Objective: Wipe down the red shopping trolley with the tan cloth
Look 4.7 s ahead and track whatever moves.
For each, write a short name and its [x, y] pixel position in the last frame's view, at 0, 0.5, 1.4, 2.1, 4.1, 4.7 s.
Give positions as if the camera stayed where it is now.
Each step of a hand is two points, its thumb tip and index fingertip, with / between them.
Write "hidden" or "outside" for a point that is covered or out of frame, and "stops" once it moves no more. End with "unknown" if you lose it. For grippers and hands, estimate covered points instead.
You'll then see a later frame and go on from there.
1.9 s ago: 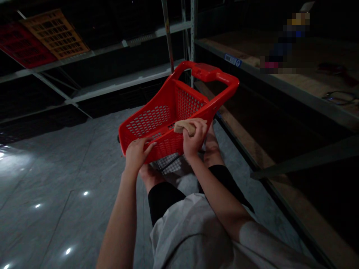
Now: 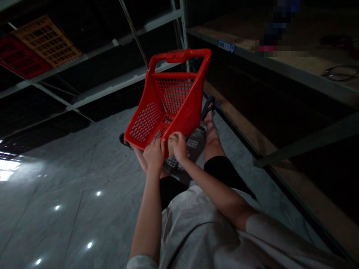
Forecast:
red shopping trolley: [168, 108] [169, 107] [168, 107] [167, 105] [146, 122] [143, 124]
tan cloth: [172, 144] [180, 141] [169, 141] [196, 135] [198, 130] [191, 130]
left hand: [163, 141]/[161, 143] [172, 137]/[168, 135] [159, 141]/[161, 143] [176, 139]/[175, 138] [178, 148]/[180, 146] [172, 150]/[169, 147]
right hand: [174, 140]/[172, 136] [181, 143]/[177, 140] [174, 149]/[170, 146] [196, 144]/[194, 137] [196, 130]/[197, 127] [192, 134]/[192, 129]

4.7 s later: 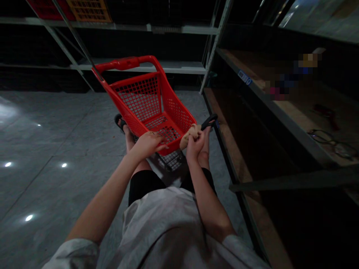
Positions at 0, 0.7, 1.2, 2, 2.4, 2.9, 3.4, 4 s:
red shopping trolley: [150, 112] [153, 107] [161, 112] [163, 117] [164, 117] [161, 114] stops
tan cloth: [190, 135] [196, 131] [212, 135] [199, 144] [201, 136] [179, 131] [206, 133] [189, 129]
left hand: [168, 146]/[165, 143] [187, 137]/[182, 139] [163, 122]/[157, 123] [174, 127]/[168, 127] stops
right hand: [189, 139]/[192, 134] [192, 139]/[197, 133] [206, 142]/[209, 138] [197, 145]/[197, 141] [197, 142]/[196, 135] [184, 136]/[180, 129] [209, 136]/[206, 132] [193, 135]/[189, 127]

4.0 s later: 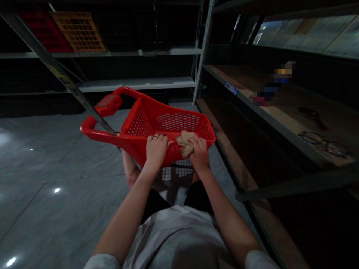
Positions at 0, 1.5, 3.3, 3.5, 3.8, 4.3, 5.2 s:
red shopping trolley: [157, 133] [161, 128] [154, 131] [156, 132] [159, 125] [160, 131] [162, 129]
tan cloth: [186, 143] [137, 137] hidden [178, 129] [154, 135] [197, 121] [183, 123]
left hand: [170, 142]/[166, 142] [122, 134]/[120, 134] [129, 130]/[128, 122] [128, 130]/[129, 122] [132, 132]/[132, 127] [130, 132]/[134, 137] [143, 138]/[144, 138]
right hand: [192, 148]/[187, 141] [148, 140]/[141, 131] unknown

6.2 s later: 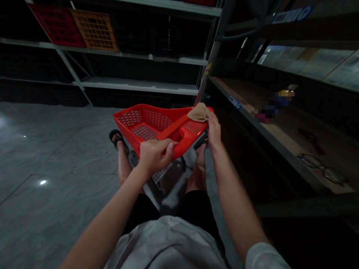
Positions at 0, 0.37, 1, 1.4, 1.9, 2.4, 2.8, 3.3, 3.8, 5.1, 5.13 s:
tan cloth: [199, 113] [185, 136] [184, 134] [193, 130] [180, 133] [183, 146] [175, 162] [191, 133] [186, 114] [196, 136] [194, 136]
left hand: [171, 143]/[174, 145] [178, 144]/[177, 150] [169, 145]/[168, 139] [180, 139]/[181, 134] [174, 137]/[173, 138] [177, 138]/[179, 134] [178, 136]/[173, 139] [183, 140]/[175, 139] [189, 141]/[184, 141] [161, 142]/[157, 144] [162, 142]/[158, 144]
right hand: [211, 114]/[204, 111] [195, 143]/[185, 135] [193, 144]/[186, 133] [202, 139]/[196, 130] [186, 140]/[179, 132] [188, 153]/[185, 145] [180, 165]/[175, 160] [198, 130]/[194, 127] [190, 110]/[186, 108] [183, 146]/[183, 135] [182, 146]/[181, 135]

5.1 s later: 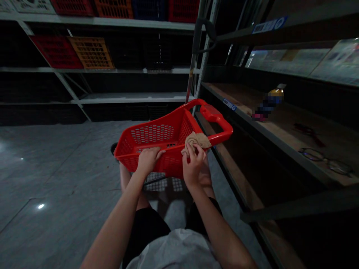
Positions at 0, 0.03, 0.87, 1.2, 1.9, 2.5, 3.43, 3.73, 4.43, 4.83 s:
red shopping trolley: [168, 142] [169, 141] [172, 125] [172, 121] [166, 116] [166, 118] [170, 118] [168, 118] stops
tan cloth: [197, 142] [196, 142] [188, 125] [194, 116] [182, 117] [179, 119] [189, 126] [180, 138] [174, 136] [170, 135]
left hand: [164, 152]/[160, 154] [164, 151]/[160, 153] [170, 134]/[169, 134] [158, 133]/[159, 135] [160, 131]/[159, 131] stops
right hand: [186, 153]/[185, 143] [185, 153]/[183, 143] [187, 133]/[182, 131] [196, 122]/[194, 119] [182, 122]/[181, 120] [181, 123]/[182, 121] [187, 127]/[188, 125] [175, 139]/[177, 137] unknown

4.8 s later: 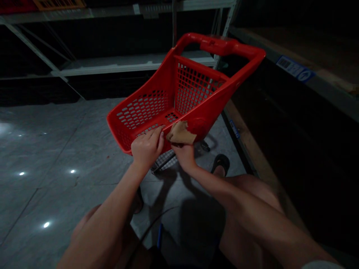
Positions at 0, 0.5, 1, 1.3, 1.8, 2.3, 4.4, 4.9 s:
red shopping trolley: [175, 103] [177, 102] [180, 101] [180, 103] [178, 103] [182, 99] [179, 105] [176, 106]
tan cloth: [181, 134] [175, 119] [167, 151] [181, 127] [166, 144] [158, 161] hidden [195, 110]
left hand: [162, 134]/[162, 127] [161, 134]/[163, 127] [160, 135]/[163, 126] [148, 141]/[152, 133] [149, 140]/[154, 132] [154, 141]/[159, 132] [163, 136]/[166, 130] [145, 143]/[145, 139]
right hand: [171, 140]/[176, 131] [179, 133]/[178, 127] [166, 157]/[164, 153] [186, 128]/[184, 122] [168, 141]/[168, 134] [164, 151]/[163, 149] unknown

